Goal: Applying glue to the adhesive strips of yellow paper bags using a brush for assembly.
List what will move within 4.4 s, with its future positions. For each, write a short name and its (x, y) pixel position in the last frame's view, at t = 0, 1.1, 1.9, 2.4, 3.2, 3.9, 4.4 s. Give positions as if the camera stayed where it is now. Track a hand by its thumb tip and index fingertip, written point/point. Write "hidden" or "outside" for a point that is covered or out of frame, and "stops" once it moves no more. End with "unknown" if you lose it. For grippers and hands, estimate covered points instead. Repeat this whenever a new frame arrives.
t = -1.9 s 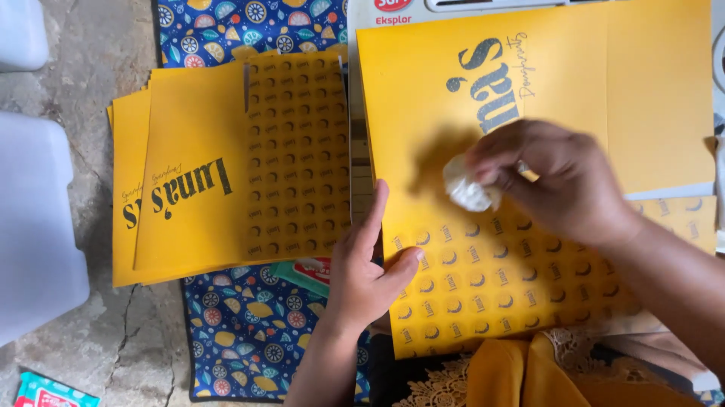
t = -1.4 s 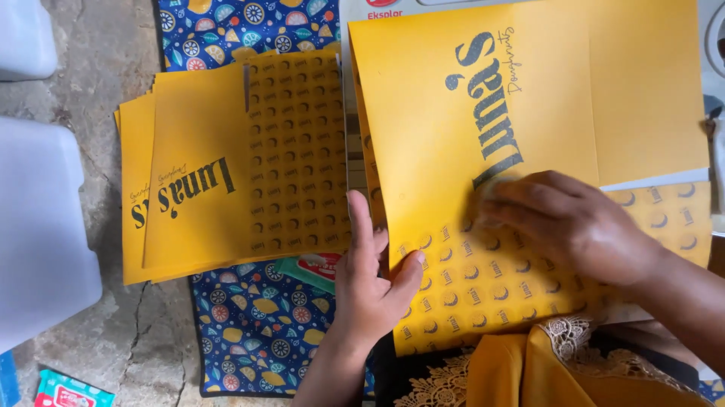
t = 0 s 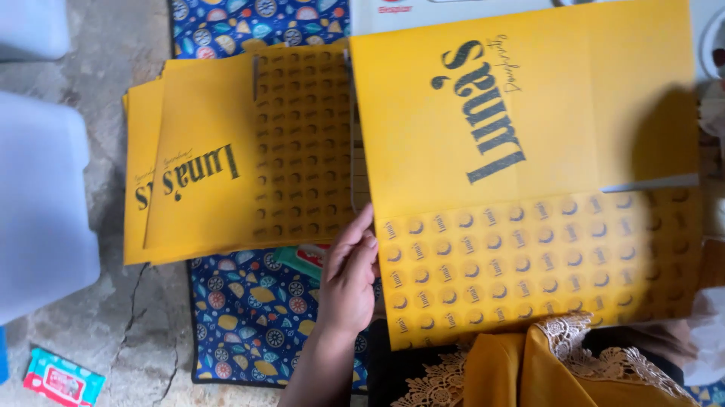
yellow Luna's paper bag: (530, 175) (531, 183) (540, 180) (511, 184) (512, 171) (525, 174) (514, 157)
crumpled white tissue: hidden (704, 114) (704, 114) (704, 114) (704, 114) (575, 151) (486, 177)
left hand: (371, 244)/(372, 206) (375, 250)/(381, 233) (379, 247)/(388, 229) (384, 227)/(378, 190) (397, 210)/(390, 175) (410, 234)/(383, 172) (405, 217)/(374, 162)

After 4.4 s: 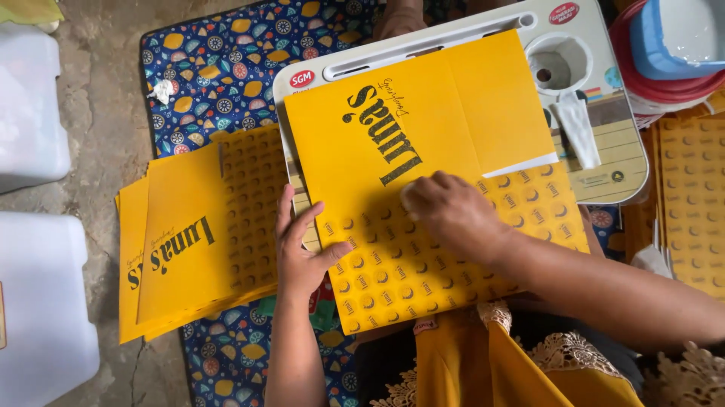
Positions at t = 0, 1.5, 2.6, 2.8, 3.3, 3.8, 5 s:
yellow Luna's paper bag: (436, 181) (433, 183) (414, 166) (412, 156) (420, 174) (447, 181) (436, 196)
crumpled white tissue: (408, 199) (503, 178) hidden hidden hidden hidden hidden
left hand: (355, 244)/(322, 202) (344, 234)/(303, 200) (302, 250)/(295, 242) (311, 253)/(304, 243) (339, 307)/(329, 286) (352, 311)/(344, 288) (333, 295)/(329, 268)
right hand: (411, 210)/(415, 203) (515, 177)/(505, 165) (598, 164)/(595, 145) (633, 162)/(602, 143) (592, 177)/(601, 143) (581, 179)/(585, 152) (571, 187)/(580, 156)

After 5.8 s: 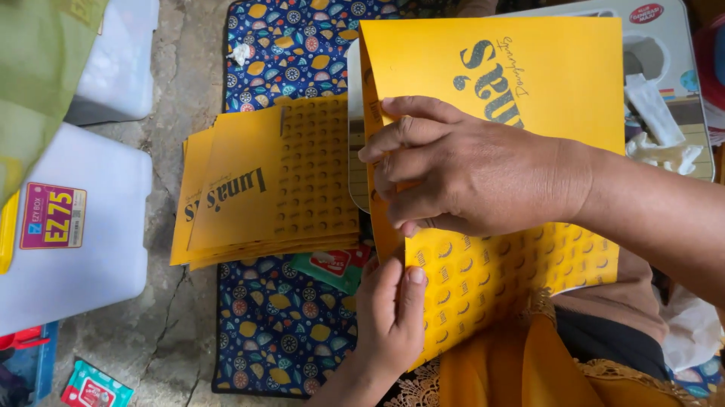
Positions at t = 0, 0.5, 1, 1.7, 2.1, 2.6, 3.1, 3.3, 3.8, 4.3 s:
yellow Luna's paper bag: (498, 181) (497, 183) (492, 186) (491, 189) (493, 190) (491, 171) (484, 171) (491, 169) (489, 177) (513, 182)
left hand: (418, 272)/(423, 261) (418, 269)/(422, 285) (413, 268)/(422, 275) (410, 273)/(424, 270) (410, 268)/(420, 261) (390, 260)/(397, 273) (378, 247)/(390, 256) (388, 233)/(397, 247) (384, 214)/(361, 181) (377, 203)/(366, 174)
right hand: (421, 229)/(411, 222) (420, 242)/(421, 242) (410, 248)/(425, 250) (408, 250)/(421, 247) (408, 257)/(423, 258) (521, 119)/(519, 107) (559, 212)/(558, 191) (550, 216)/(546, 193) (566, 218)/(558, 195) (672, 183)/(672, 163)

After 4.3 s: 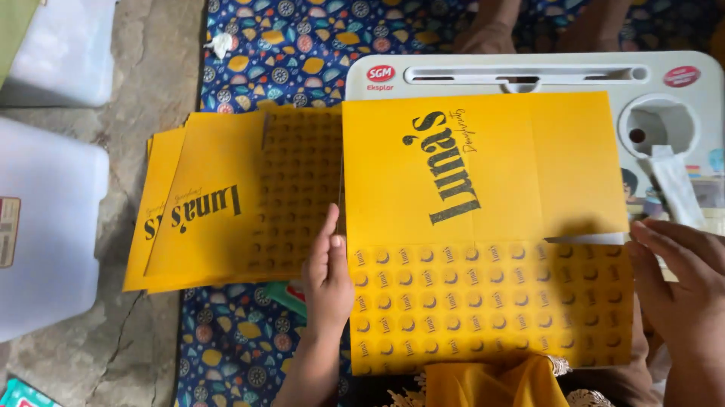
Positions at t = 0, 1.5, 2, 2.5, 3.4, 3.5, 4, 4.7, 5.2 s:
yellow Luna's paper bag: (487, 232) (463, 230) (327, 262) (226, 244) (232, 210) stops
crumpled white tissue: hidden (616, 220) hidden hidden hidden (605, 209) stops
left hand: (344, 243)/(335, 210) (349, 256)/(322, 221) (232, 350)/(235, 331) (248, 304)/(243, 306) (288, 286)/(241, 280) (295, 291)/(252, 279) (490, 342)/(506, 342) (598, 356)/(621, 324) (640, 337)/(652, 329)
right hand: (643, 245)/(645, 226) (629, 224)/(623, 205) (539, 220)/(535, 211) (492, 242)/(493, 234) (469, 264)/(466, 253) (487, 272)/(485, 260) (659, 321)/(672, 314) (674, 341)/(687, 328) (714, 398)/outside

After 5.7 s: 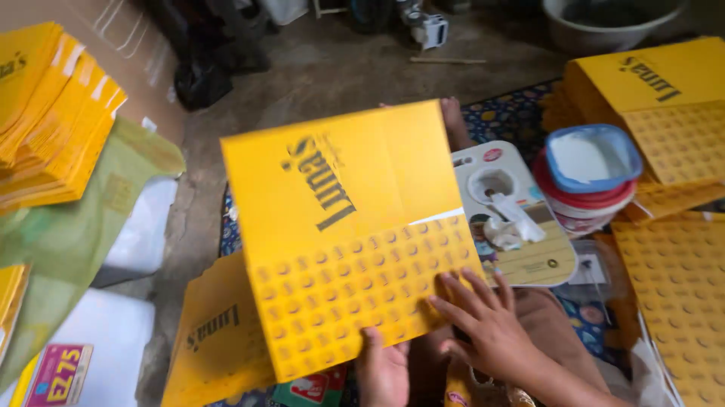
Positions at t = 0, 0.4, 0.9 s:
yellow Luna's paper bag: (357, 237) (377, 278) (374, 281)
left hand: (369, 333)/(375, 303) (339, 335)/(340, 313) (297, 298)/(285, 298)
right hand: (440, 344)/(434, 296) (455, 359)/(448, 313) (453, 360)/(446, 327)

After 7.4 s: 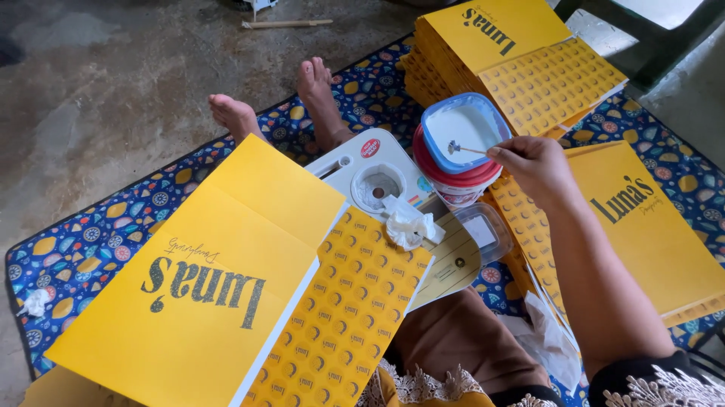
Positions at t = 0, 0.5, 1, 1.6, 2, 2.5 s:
yellow Luna's paper bag: hidden (259, 303) (227, 333) (211, 350) (218, 347) (218, 347)
small glue brush: (469, 149) (424, 226) (356, 359) (346, 367) (346, 370) (347, 398)
right hand: (493, 152)/(491, 156) (454, 227)/(449, 233) (390, 358)/(378, 354) (379, 371)/(371, 366) (377, 372)/(371, 367) (378, 400)/(371, 393)

